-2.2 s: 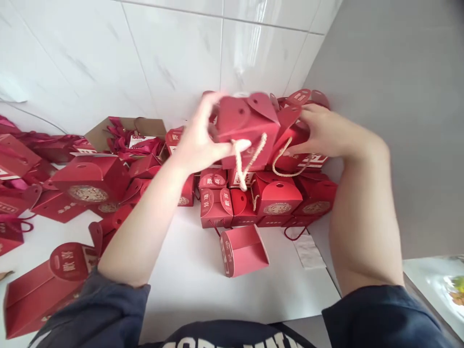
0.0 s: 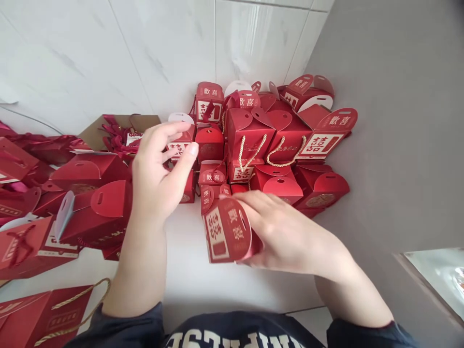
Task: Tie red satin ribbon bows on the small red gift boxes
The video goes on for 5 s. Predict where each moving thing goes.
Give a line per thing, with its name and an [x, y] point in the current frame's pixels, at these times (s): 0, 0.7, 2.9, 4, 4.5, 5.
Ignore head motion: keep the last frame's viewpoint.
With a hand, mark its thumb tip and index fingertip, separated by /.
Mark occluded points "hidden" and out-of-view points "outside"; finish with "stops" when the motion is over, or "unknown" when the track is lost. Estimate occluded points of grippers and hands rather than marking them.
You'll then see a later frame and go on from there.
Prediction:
small red box with open printed flaps: [231, 231] [206, 159] stops
small red box with gold rope handles: hidden hidden [111, 229] [198, 260] [230, 190] [235, 188]
left hand: [198, 147]/[193, 124] [204, 160]/[200, 147] [155, 244]/[163, 239] unknown
right hand: [240, 251]/[223, 202] [222, 170]/[217, 147] [228, 205]/[226, 175] [199, 288]/[185, 234] [234, 198]/[221, 172] [229, 229]/[219, 206]

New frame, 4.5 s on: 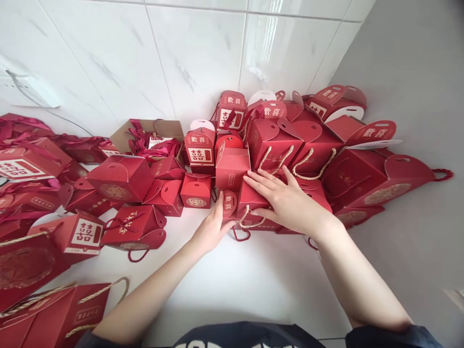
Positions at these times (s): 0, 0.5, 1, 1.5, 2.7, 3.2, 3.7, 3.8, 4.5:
red satin ribbon: hidden hidden hidden [216, 158] [254, 194] [284, 231] [275, 221] [275, 218] [268, 201]
left hand: [234, 221]/[224, 191] [178, 134]/[175, 128] [164, 140]/[164, 141] [195, 128]/[195, 162] [187, 143]/[184, 151] [284, 203]/[287, 228] [266, 236]/[264, 233] [265, 235]/[265, 235] [265, 172]/[272, 174]
right hand: [257, 207]/[245, 179] [264, 242]/[251, 217] [273, 225]/[264, 208] [273, 213]/[262, 204] [304, 235]/[296, 252] [307, 236]/[310, 257] [289, 214]/[277, 209] [290, 208]/[274, 204] [275, 233]/[256, 245]

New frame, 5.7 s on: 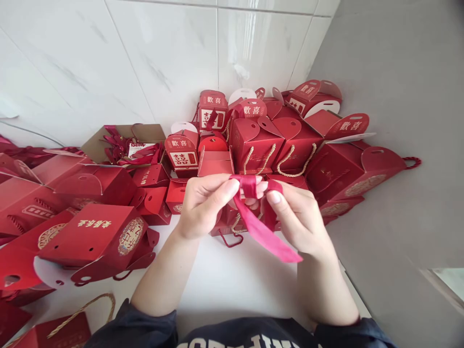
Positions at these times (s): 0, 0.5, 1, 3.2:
red satin ribbon: [250, 193] [241, 192] [268, 171] [297, 246]
large red box with gold medallion: [99, 240] [99, 240] [99, 240] [314, 175]
left hand: [237, 182]/[258, 179] [226, 174]/[237, 186] [189, 165]/[202, 182] [165, 296]/[178, 254]
right hand: [268, 194]/[252, 202] [253, 202]/[272, 220] unknown

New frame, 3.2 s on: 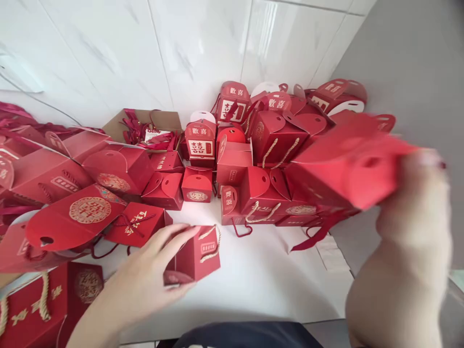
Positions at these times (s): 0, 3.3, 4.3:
red satin ribbon: [319, 232] [304, 239] [284, 221]
large red box with gold medallion: [348, 162] [329, 172] [329, 172]
small double-happiness box with gold rope: [194, 253] [238, 120] [238, 120]
small red box with red cord handles: hidden [111, 212] [213, 242]
left hand: [183, 271]/[196, 234] [93, 211]/[84, 208] [194, 247]/[202, 233]
right hand: [399, 167]/[346, 185] [322, 224]/[327, 235] [305, 232]/[308, 247]

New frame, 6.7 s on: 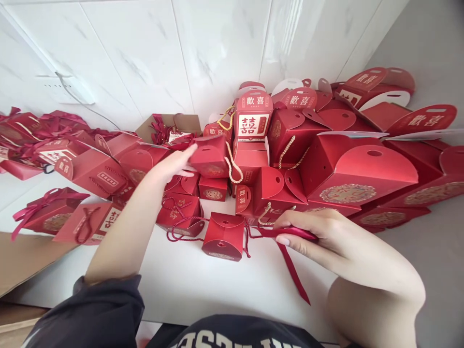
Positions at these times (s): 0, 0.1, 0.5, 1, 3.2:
red satin ribbon: [289, 237] [291, 236] [287, 230] [282, 225] [276, 216]
small red box with gold lettering and red cord: [179, 213] [179, 213] [179, 213] [167, 191] hidden
right hand: [283, 241]/[281, 242] [287, 238]/[283, 240] [282, 231]/[279, 235] [281, 223]/[282, 232] [274, 213]/[271, 219]

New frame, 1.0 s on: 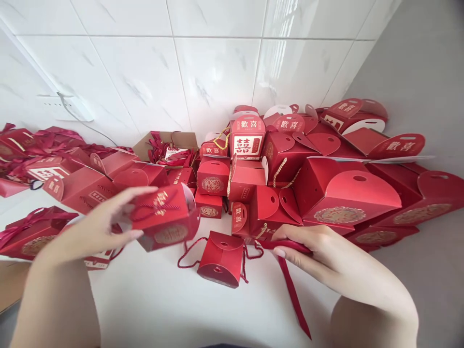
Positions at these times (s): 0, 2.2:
red satin ribbon: [281, 249] [275, 239]
right hand: [280, 248]/[281, 256] [272, 235]/[270, 241]

